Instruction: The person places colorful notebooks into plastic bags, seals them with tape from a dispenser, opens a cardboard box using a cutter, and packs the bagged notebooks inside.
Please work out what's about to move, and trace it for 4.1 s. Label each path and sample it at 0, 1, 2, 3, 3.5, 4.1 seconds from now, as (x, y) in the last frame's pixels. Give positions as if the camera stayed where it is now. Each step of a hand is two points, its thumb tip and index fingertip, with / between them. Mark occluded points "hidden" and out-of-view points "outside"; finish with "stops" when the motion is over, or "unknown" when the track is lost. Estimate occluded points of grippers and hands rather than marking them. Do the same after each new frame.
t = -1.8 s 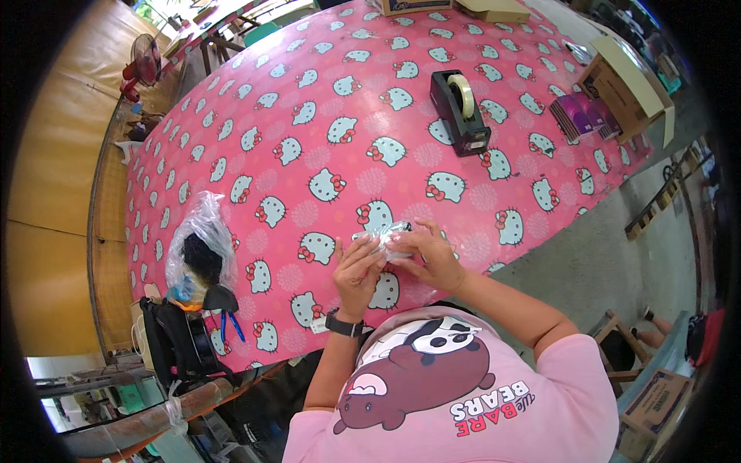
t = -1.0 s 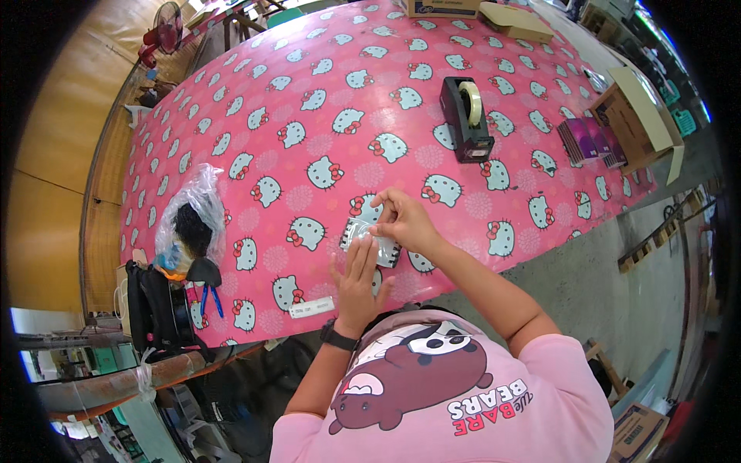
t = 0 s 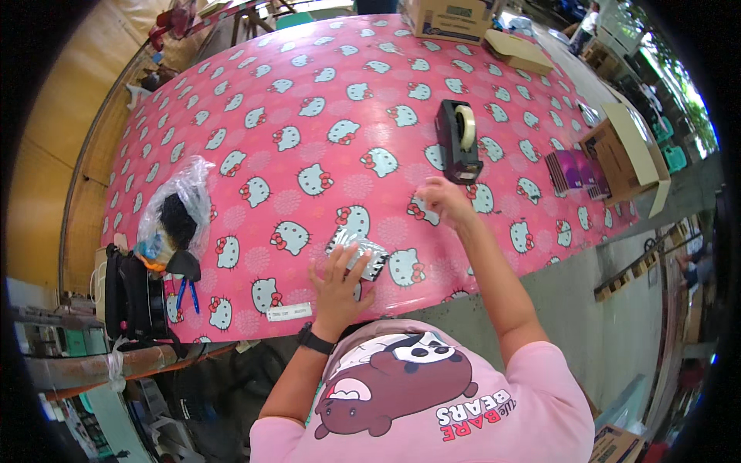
small purple spiral notebooks in clear wrap: (357, 255) (363, 260) (590, 176) (585, 169) (585, 169) hidden
left hand: (368, 292)/(369, 256) (366, 293)/(380, 245) (482, 247)/(481, 240) (582, 323)/(576, 323) (533, 313)/(530, 307) (206, 281)/(193, 282)
right hand: (423, 191)/(425, 181) (361, 245)/(364, 235) (579, 195)/(599, 176) (563, 364)/(561, 366) (507, 312)/(508, 314) (439, 324)/(439, 320)

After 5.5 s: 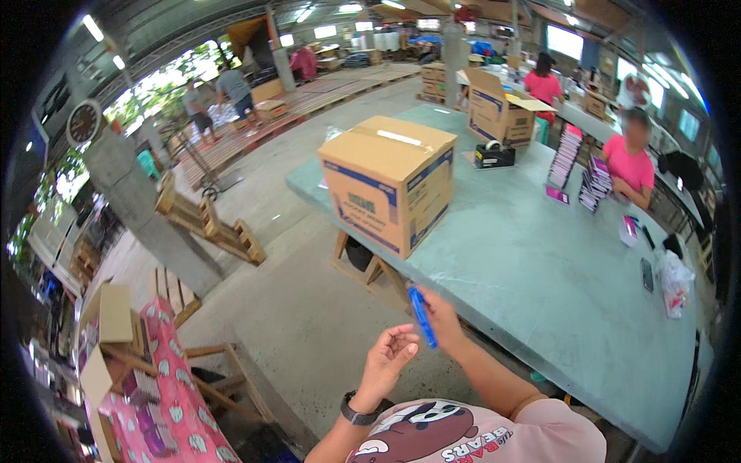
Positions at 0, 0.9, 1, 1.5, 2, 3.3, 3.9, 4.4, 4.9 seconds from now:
blue-handled cutter pliers: (421, 315) (454, 161) (452, 157) (456, 146) (464, 144) (461, 144) (436, 116) (345, 107) (341, 104)
left hand: (413, 344)/(409, 328) (420, 171)/(413, 167) (417, 169)/(411, 166) (414, 167)/(408, 166) (413, 167)/(409, 167) (409, 166)/(406, 166) (414, 170)/(411, 167) (420, 170)/(417, 167) (420, 170)/(416, 166)
right hand: (414, 302)/(410, 285) (448, 187)/(448, 185) (443, 185)/(444, 182) (437, 179)/(439, 176) (453, 174)/(453, 173) (444, 177)/(446, 175) (438, 141)/(433, 134) (357, 122)/(356, 121) (353, 121)/(353, 122)

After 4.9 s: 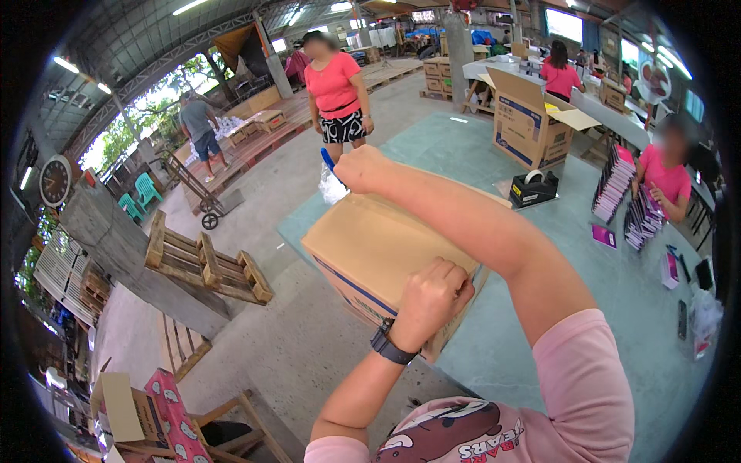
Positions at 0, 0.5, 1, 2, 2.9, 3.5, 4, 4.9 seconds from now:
blue-handled cutter pliers: (330, 161) (332, 162) (347, 162) (416, 194) (531, 316) (522, 303) (510, 265) (526, 264)
cardboard box of multicolored notebooks: (399, 257) (400, 256) (402, 257) (411, 256) (446, 252) (409, 262) (436, 256) (421, 259)
left hand: (463, 282)/(459, 282) (463, 283)/(457, 284) (464, 282)/(460, 282) (461, 278)/(456, 278) (448, 214)/(422, 226) (376, 348)/(337, 301) (449, 247)/(458, 232) (408, 206)/(418, 185)
right hand: (353, 179)/(353, 178) (356, 179)/(355, 179) (364, 188)/(364, 185) (436, 217)/(429, 214) (531, 335)/(526, 325) (522, 317)/(517, 308) (508, 282)/(503, 272) (523, 280)/(519, 269)

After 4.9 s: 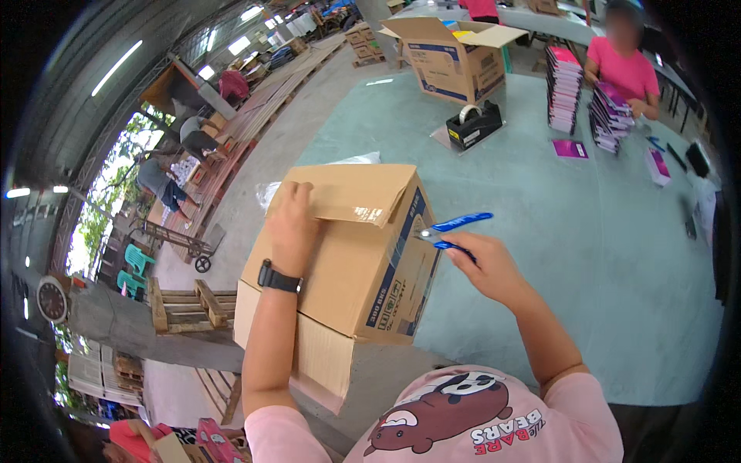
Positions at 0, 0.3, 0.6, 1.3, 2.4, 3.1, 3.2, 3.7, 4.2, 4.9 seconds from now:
blue-handled cutter pliers: (452, 233) (466, 244) (467, 171) (250, 190) (262, 200) (195, 157) (218, 145) (430, 203) (333, 229) (447, 314)
cardboard box of multicolored notebooks: (342, 260) (335, 265) (334, 269) (340, 269) (332, 278) (342, 265) (330, 271) (348, 255) (319, 274) (320, 256)
left hand: (311, 214)/(311, 191) (279, 195)/(281, 192) (286, 200)/(281, 194) (327, 194)/(298, 168) (314, 181)/(297, 163) (310, 178)/(290, 166) (307, 168)/(289, 149) (370, 153)/(364, 154) (292, 243)/(283, 233) (252, 243)/(255, 245)
right hand: (451, 252)/(445, 240) (478, 256)/(471, 245) (479, 194)/(468, 177) (256, 187)/(262, 177) (260, 190)/(262, 190) (183, 162)/(184, 161) (193, 156)/(193, 147) (407, 217)/(401, 200) (319, 236)/(318, 230) (420, 307)/(405, 283)

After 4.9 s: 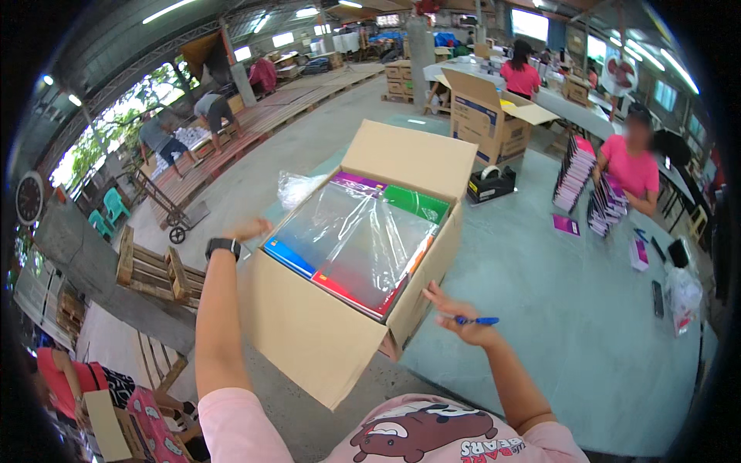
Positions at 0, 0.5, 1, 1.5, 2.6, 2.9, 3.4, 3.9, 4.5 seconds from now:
blue-handled cutter pliers: (475, 321) (532, 329) (529, 343) (444, 390) outside outside hidden hidden hidden
cardboard box of multicolored notebooks: (359, 249) (374, 250) stops
large clear plastic bag: (359, 237) (374, 246) (365, 249) (158, 315) outside outside outside hidden hidden
left hand: (287, 217)/(288, 221) (366, 222)/(389, 198) (358, 220)/(368, 199) (172, 412)/(153, 404) unknown
right hand: (443, 316)/(435, 292) (504, 313)/(496, 307) (501, 329)/(496, 327) (420, 411)/(409, 408) outside outside unknown

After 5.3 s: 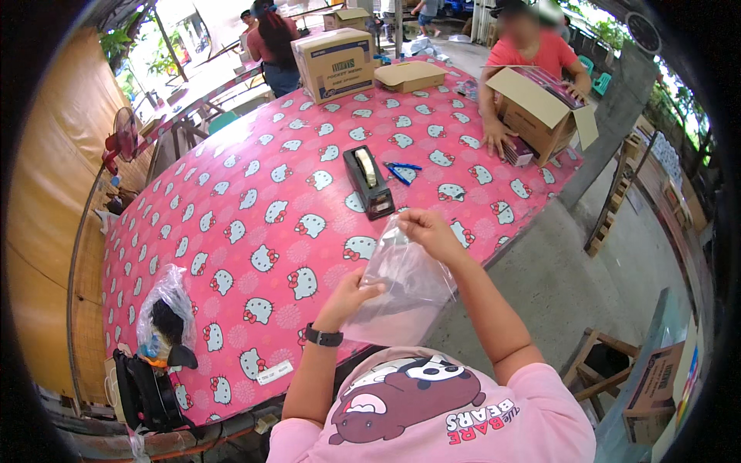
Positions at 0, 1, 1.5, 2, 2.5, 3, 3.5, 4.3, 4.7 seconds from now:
large clear plastic bag: (401, 282) (521, 174) (667, 164) (666, 177) (484, 292) (452, 309) (457, 285) (650, 198) (458, 329)
left hand: (383, 283)/(381, 282) (401, 216)/(383, 193) (394, 284)/(378, 268) (355, 308)/(332, 296) (451, 298)/(430, 284) (429, 309)/(431, 300) (391, 356)/(401, 347) (323, 377)/(316, 371) (411, 340)/(396, 327)
right hand: (399, 226)/(395, 226) (542, 263)/(542, 256) (620, 225)/(629, 218) (593, 234)/(596, 224) (516, 281)/(510, 269) (515, 288)/(515, 265) (506, 248)/(499, 238) (563, 259)/(566, 250) (488, 312)/(482, 309)

